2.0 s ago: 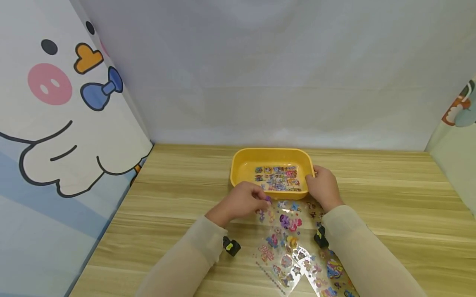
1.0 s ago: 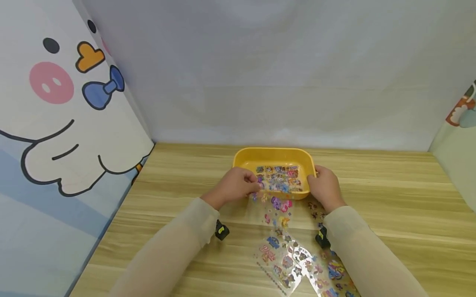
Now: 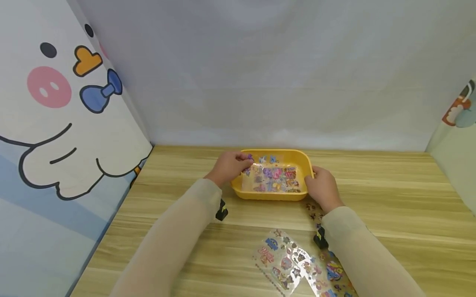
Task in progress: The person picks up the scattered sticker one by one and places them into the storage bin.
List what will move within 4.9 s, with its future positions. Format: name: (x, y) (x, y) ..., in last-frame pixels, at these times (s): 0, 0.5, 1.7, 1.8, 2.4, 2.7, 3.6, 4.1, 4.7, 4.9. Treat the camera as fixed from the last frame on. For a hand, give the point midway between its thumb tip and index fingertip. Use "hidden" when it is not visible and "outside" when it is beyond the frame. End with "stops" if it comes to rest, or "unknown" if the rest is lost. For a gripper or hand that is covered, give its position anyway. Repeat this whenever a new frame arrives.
clear sticker sheet with purple and pink ponies: (264, 173) (269, 172) (273, 180) stops
clear sticker sheet with cartoon puppies and badges: (279, 263) (279, 263) (279, 263) (279, 263) (279, 263) (279, 263) (279, 263) (280, 265) (286, 258) (287, 254)
left hand: (248, 162) (253, 161) (256, 176) (257, 180) (261, 204) (265, 212) (275, 230) (273, 229) (270, 229) (270, 227)

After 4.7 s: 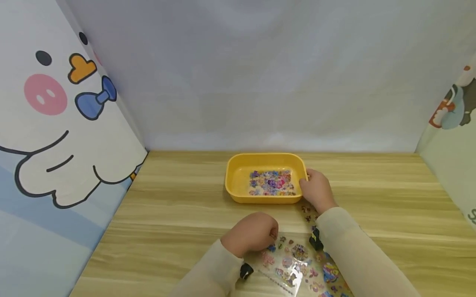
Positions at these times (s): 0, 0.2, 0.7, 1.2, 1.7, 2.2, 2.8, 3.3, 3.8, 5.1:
clear sticker sheet with cartoon puppies and badges: (283, 260) (283, 256) (284, 252) (281, 242) (277, 232) (272, 225) (263, 213) (252, 192) (253, 178) (261, 177)
left hand: (266, 232) (266, 230) (270, 222) (264, 215) (258, 208) (254, 202) (247, 192) (238, 176) (239, 162) (246, 161)

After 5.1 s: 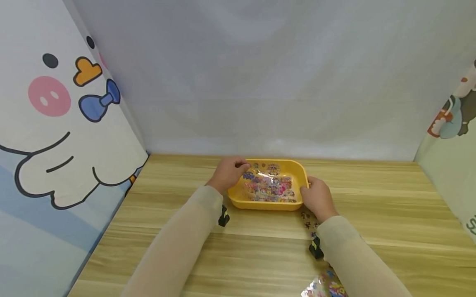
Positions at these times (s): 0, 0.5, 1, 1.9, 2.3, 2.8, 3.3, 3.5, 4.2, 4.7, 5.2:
left hand: (247, 165) (249, 169) (250, 174) (234, 168) (228, 170) (223, 175) (228, 183) stops
right hand: (298, 180) (298, 179) (298, 179) (298, 179) (297, 179) (297, 180) (300, 175) (310, 175) (326, 196) (322, 208) (319, 209)

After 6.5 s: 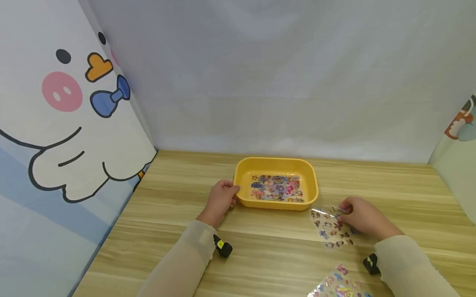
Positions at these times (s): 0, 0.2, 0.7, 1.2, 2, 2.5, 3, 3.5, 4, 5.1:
clear sticker sheet with small brown and blue figures: (333, 227) (334, 225) (337, 212) (343, 207) (328, 195) (307, 188) (291, 181) (281, 184) (278, 189) (278, 191)
right hand: (330, 211) (331, 213) (335, 205) (341, 197) (325, 186) (308, 181) (295, 175) (282, 173) (283, 171) (314, 185)

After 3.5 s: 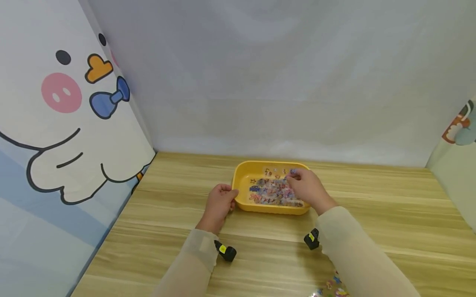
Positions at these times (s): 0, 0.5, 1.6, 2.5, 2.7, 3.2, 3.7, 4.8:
right hand: (282, 175) (282, 174) (313, 188) (323, 256) (325, 265) (329, 268) (331, 267) (334, 266)

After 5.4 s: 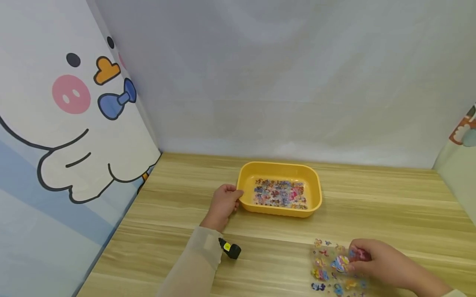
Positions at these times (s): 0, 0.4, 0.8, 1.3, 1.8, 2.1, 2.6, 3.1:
clear sticker sheet with rainbow and pastel ponies: (338, 271) (335, 266) (334, 260) (326, 240) (313, 209) (304, 192) (288, 183) (283, 186)
right hand: (341, 257) (339, 251) (341, 248) (331, 228) (319, 204) (307, 188) (293, 177) (287, 179)

